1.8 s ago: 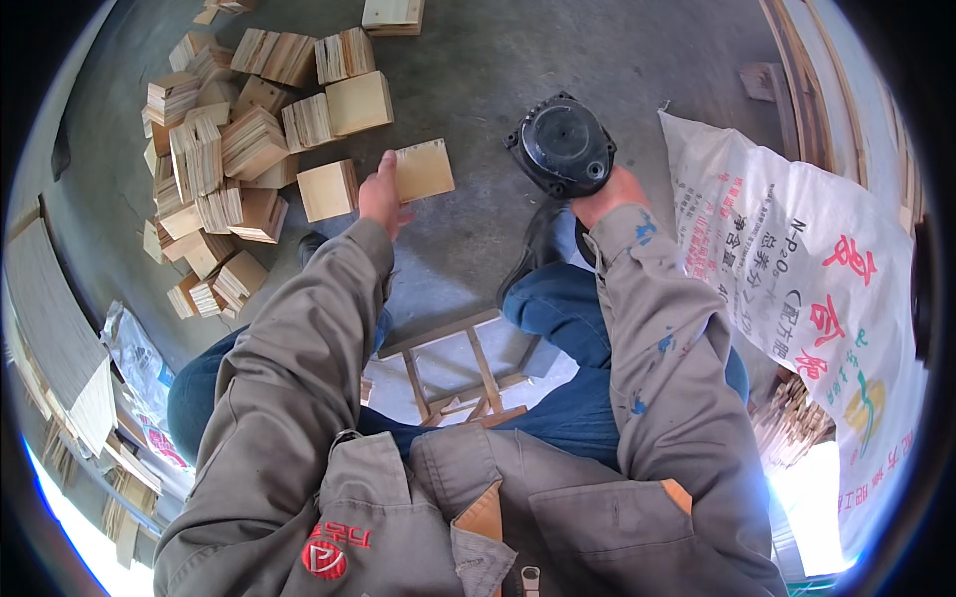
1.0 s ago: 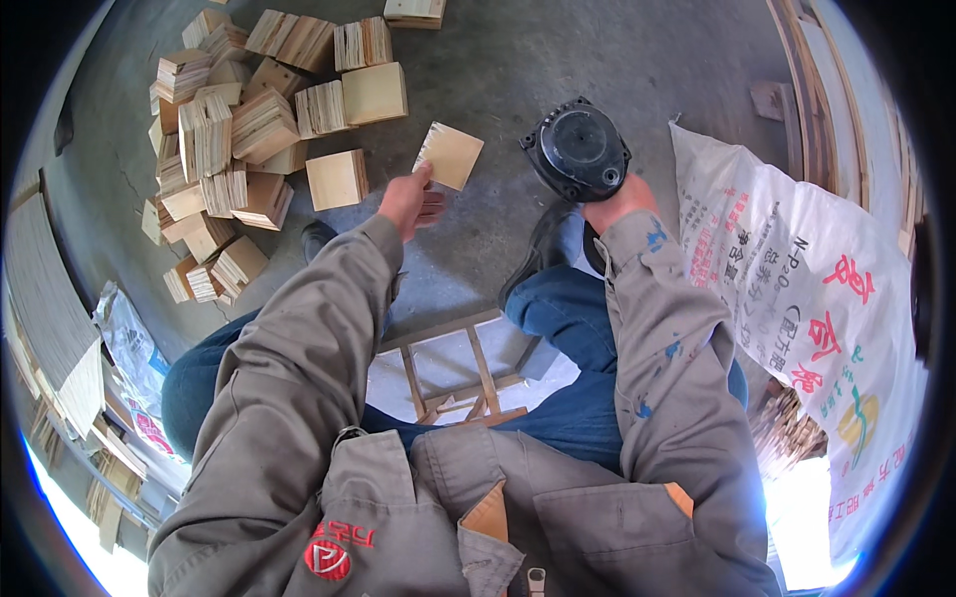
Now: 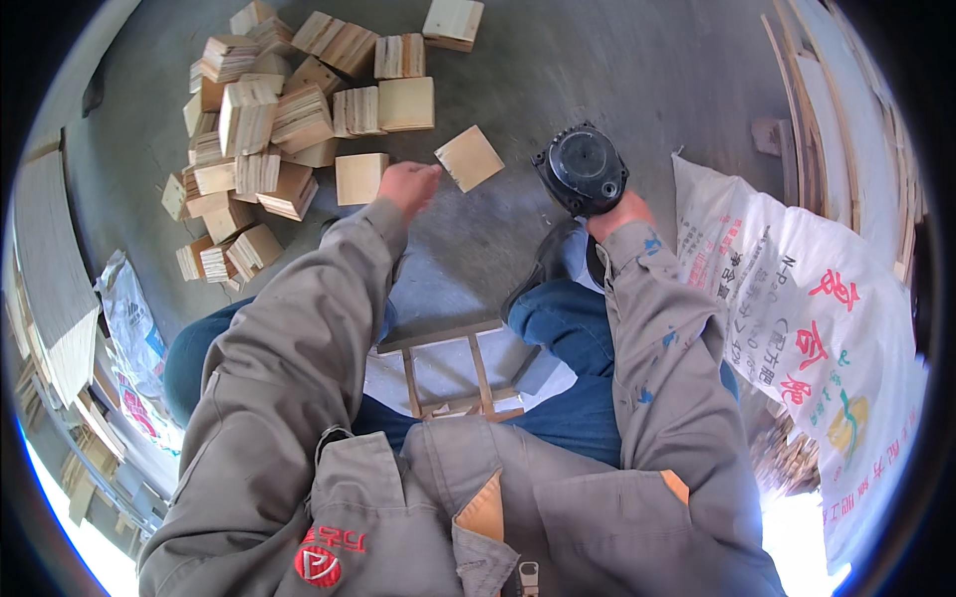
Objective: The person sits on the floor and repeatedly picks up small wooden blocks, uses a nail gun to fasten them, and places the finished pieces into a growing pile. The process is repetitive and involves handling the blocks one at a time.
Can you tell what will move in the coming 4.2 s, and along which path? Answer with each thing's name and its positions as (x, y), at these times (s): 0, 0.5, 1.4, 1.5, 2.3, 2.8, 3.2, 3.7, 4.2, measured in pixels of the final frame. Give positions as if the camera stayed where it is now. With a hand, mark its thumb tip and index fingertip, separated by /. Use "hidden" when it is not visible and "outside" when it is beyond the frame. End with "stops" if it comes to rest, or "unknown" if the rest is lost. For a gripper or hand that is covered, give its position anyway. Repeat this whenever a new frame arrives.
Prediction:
black and yellow nail gun: (583, 172) (576, 175) (554, 148) (549, 150) (603, 159) (604, 187) (615, 176) (597, 188) (599, 186)
tan plywood block with chipped edge: (469, 158) (469, 158) (469, 158) (469, 158) (469, 158) (469, 158) (469, 158) (475, 151) (456, 132)
left hand: (439, 166)/(439, 174) (260, 142)/(273, 97) (261, 136)/(241, 67) (244, 142)/(227, 74) (293, 136)/(281, 66) (355, 143)/(347, 84) (408, 180)/(400, 131) (472, 189)/(466, 123) (449, 166)/(443, 94)
right hand: (597, 210)/(602, 205) (587, 214)/(595, 206) (557, 208)/(541, 156) (555, 210)/(547, 156) (593, 213)/(591, 158) (605, 222)/(612, 216) (605, 221)/(608, 207) (602, 224)/(609, 220) (597, 219)/(605, 212)

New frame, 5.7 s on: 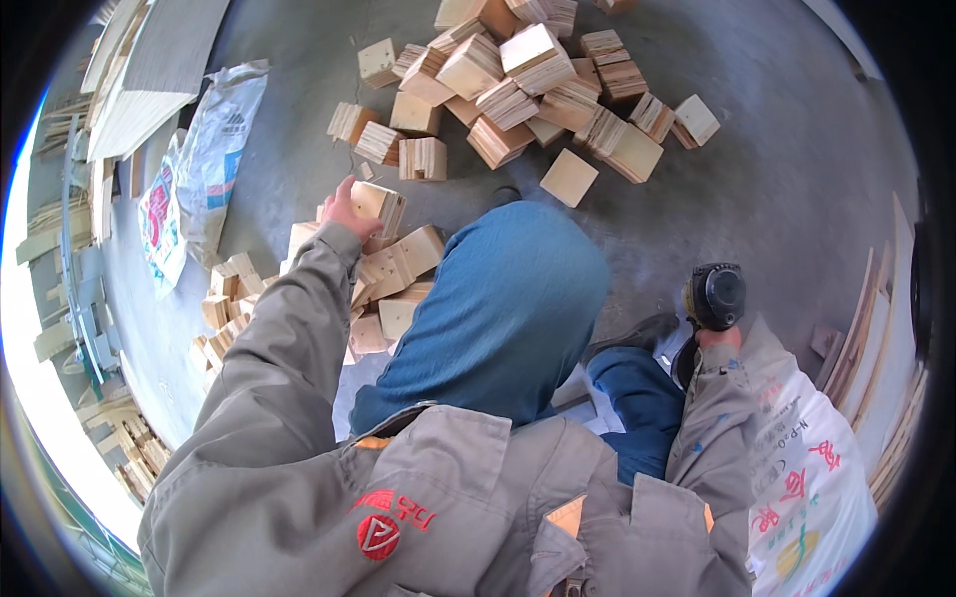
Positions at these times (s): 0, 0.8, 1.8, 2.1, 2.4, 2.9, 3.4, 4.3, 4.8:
tan plywood block with chipped edge: (375, 209) (413, 209) (413, 209) (413, 209) (413, 209) hidden hidden hidden hidden
pale plywood block with brown reverse face: (423, 158) (423, 158) (423, 158) (424, 159) (433, 164) (530, 85) (654, 207) (646, 234) (646, 234)
left hand: (375, 225)/(348, 178) (388, 218)/(374, 192) (422, 200)/(386, 167) (432, 167)/(389, 145) (426, 167)/(413, 155) (473, 68)/(509, 77) (645, 192)/(642, 179) (614, 204)/(611, 206) (753, 125)/(750, 114)

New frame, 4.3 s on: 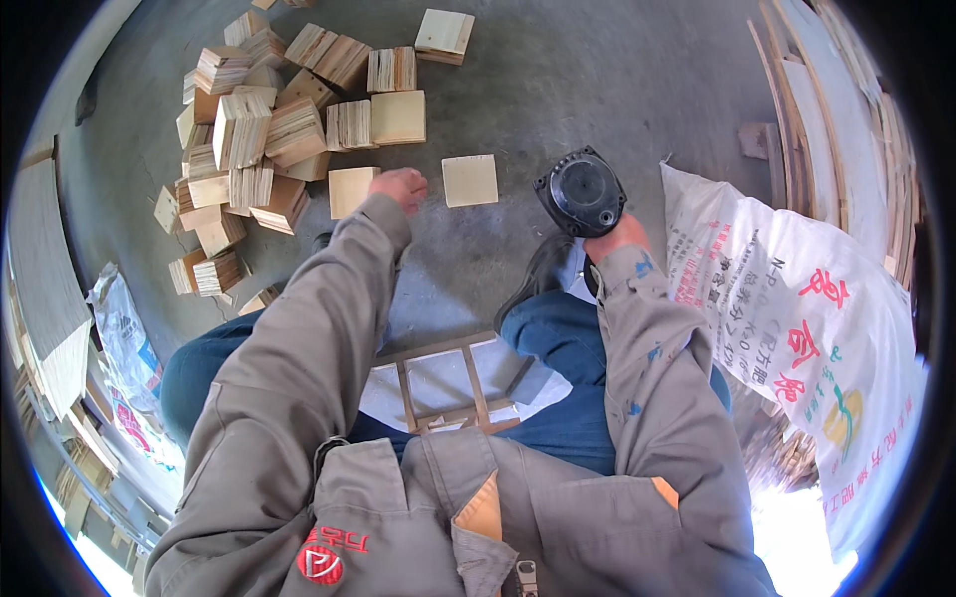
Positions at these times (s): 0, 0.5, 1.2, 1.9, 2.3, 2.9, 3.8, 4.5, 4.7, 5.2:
black and yellow nail gun: (583, 194) (581, 186) (597, 188) (545, 166) (559, 161) (529, 153) (598, 194) (581, 196) (587, 195) (590, 198)
left hand: (420, 175)/(422, 177) (282, 67)/(324, 29) (277, 128)/(269, 55) (281, 141)/(268, 64) (297, 146)/(286, 64) (291, 150)/(281, 70) (344, 164)/(345, 95) (457, 220)/(449, 155) (459, 216)/(453, 154) (469, 197)/(459, 152)
right hand: (595, 233)/(598, 224) (595, 227)/(599, 218) (600, 242)/(597, 211) (546, 224)/(536, 177) (556, 221)/(551, 179) (533, 215)/(527, 177) (599, 231)/(605, 219) (590, 237)/(595, 224) (594, 237)/(600, 224) (596, 235)/(602, 228)

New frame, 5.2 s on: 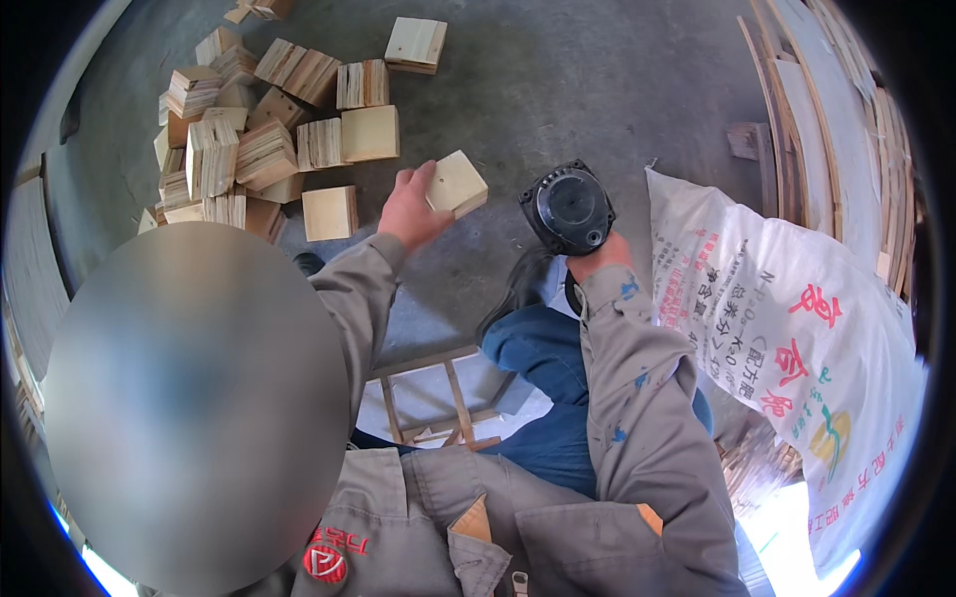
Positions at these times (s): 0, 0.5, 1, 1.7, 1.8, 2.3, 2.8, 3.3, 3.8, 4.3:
black and yellow nail gun: (569, 210) (570, 209) (563, 203) (555, 196) (550, 199) (562, 213) (516, 202) (523, 186) (586, 199) (563, 185)
pale plywood block with brown reverse face: (454, 185) (455, 212) (429, 201) stops
left hand: (444, 213)/(432, 166) (431, 193)/(442, 206) (387, 179)/(398, 202) (346, 107)/(358, 107) (287, 86)/(324, 76) (240, 221)/(216, 149) (188, 232)/(168, 154) (199, 237)/(178, 163) (250, 215)/(233, 146) (332, 233)/(323, 180)
right hand: (576, 249)/(583, 240) (577, 252)/(584, 239) (571, 240)/(582, 238) (570, 236)/(575, 225) (569, 238)/(573, 227) (568, 265)/(563, 230) (522, 254)/(503, 209) (524, 241)/(513, 196) (586, 246)/(592, 224) (570, 237)/(580, 225)

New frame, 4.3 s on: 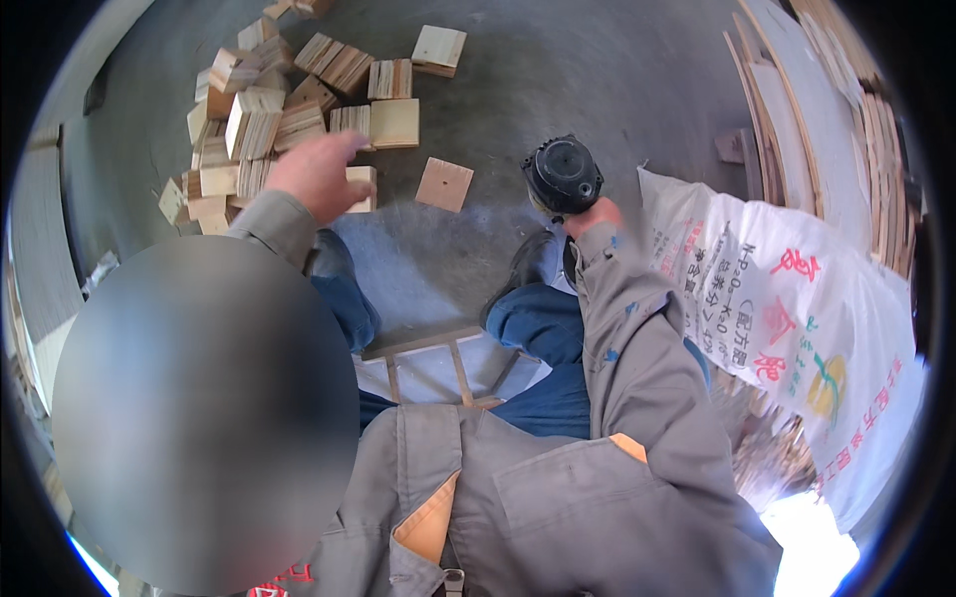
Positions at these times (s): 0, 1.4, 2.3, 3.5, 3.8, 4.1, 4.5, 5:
pale plywood block with brown reverse face: (444, 185) (441, 152) (196, 243) hidden hidden hidden hidden hidden
light tan plywood block: (360, 190) (360, 190) (360, 190) (360, 190) (360, 190) (354, 191) (439, 174) (451, 177)
left hand: (366, 188)/(362, 145) (427, 175)/(432, 129) (201, 269)/(163, 231) (258, 286)/(242, 258) (332, 234)/(323, 190) (344, 189)/(339, 197) (404, 190)/(409, 189) (337, 186)/(340, 180)

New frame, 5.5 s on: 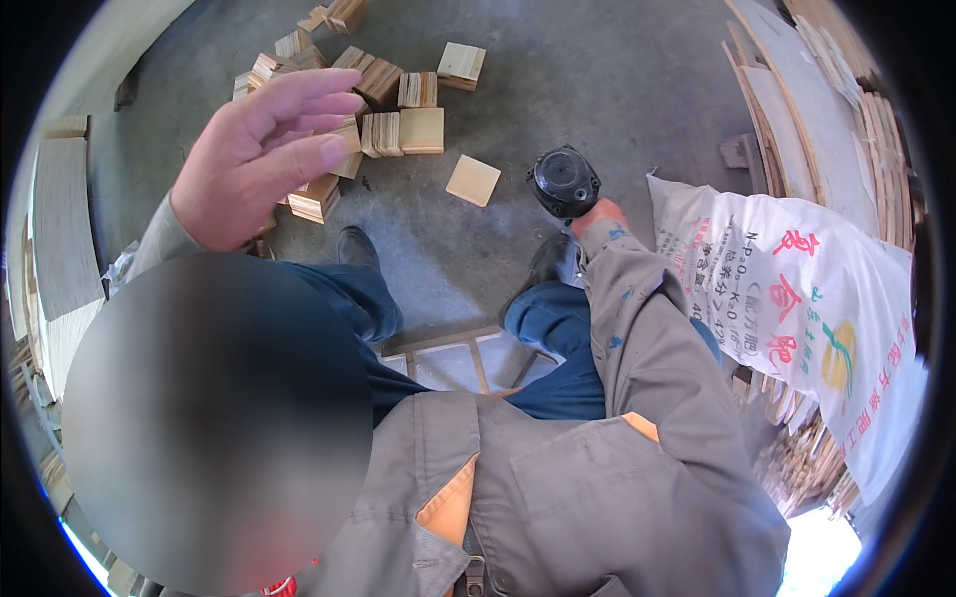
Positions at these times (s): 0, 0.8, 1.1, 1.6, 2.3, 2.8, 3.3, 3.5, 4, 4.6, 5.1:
black and yellow nail gun: (565, 184) (588, 190) (553, 166) (522, 164) (580, 187) (569, 190) (558, 197) stops
light tan plywood block: (474, 181) (474, 181) (474, 181) (474, 181) (474, 181) (474, 181) (474, 181) (472, 183) (464, 202) (463, 229) (466, 205)
left hand: (331, 145)/(349, 83) (407, 121)/(395, 80) (382, 116)/(370, 79) (373, 113)/(361, 76) (385, 117)/(375, 78) (387, 155)/(379, 121) (453, 207)/(468, 170) (465, 207)/(485, 171) (454, 211)/(466, 186) (453, 247)/(469, 202) (454, 222)/(466, 185)
right hand: (580, 216)/(584, 212) (591, 230)/(588, 212) (560, 219)/(545, 174) (529, 213)/(521, 176) (581, 229)/(584, 211) (580, 229)/(585, 223) (573, 231)/(576, 225) stops

